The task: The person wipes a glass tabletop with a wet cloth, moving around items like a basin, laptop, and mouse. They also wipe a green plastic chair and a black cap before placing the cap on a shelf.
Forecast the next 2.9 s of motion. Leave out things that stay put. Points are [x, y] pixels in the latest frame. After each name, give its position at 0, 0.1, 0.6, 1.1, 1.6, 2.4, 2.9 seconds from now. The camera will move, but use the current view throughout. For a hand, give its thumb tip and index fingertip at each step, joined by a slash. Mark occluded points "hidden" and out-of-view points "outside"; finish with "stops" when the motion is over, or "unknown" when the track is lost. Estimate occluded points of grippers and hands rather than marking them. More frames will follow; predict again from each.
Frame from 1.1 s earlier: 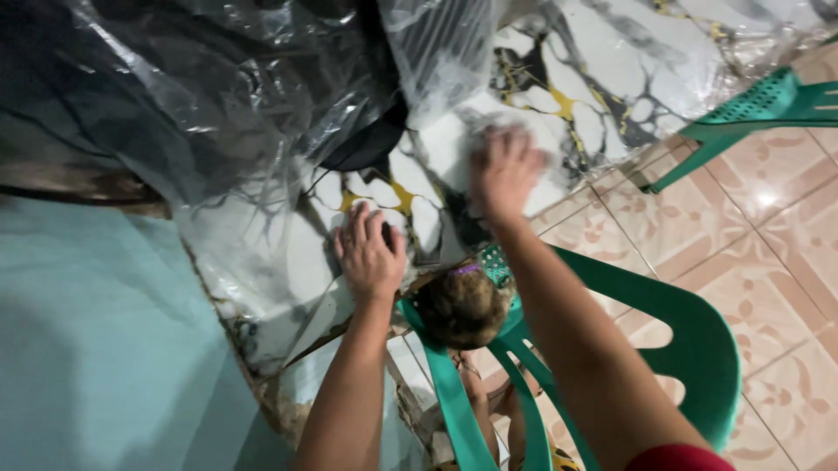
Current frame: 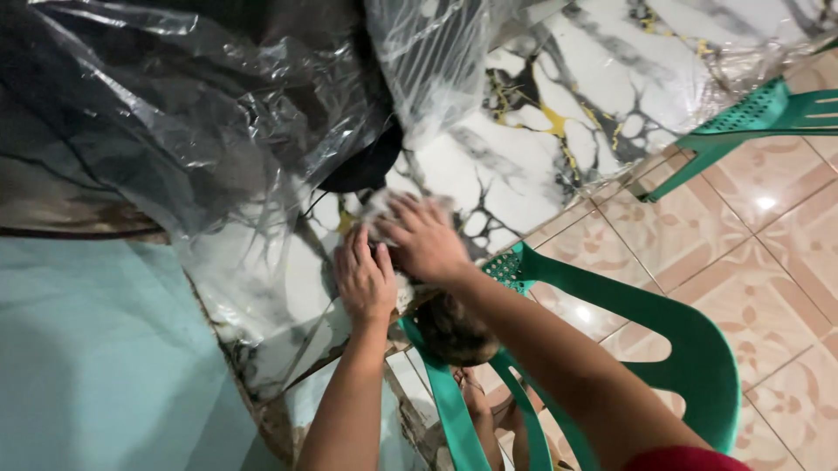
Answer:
light grey cloth: [409, 222] [461, 208] [457, 263] [608, 269] [820, 381] outside outside
left hand: [381, 244]/[362, 225] [389, 246]/[367, 224] [409, 256]/[399, 244] [496, 310]/[487, 290] [806, 321]/[790, 314] outside outside
right hand: [390, 246]/[379, 214] [450, 233]/[444, 205] [445, 286]/[433, 259] [608, 255]/[610, 234] outside outside outside

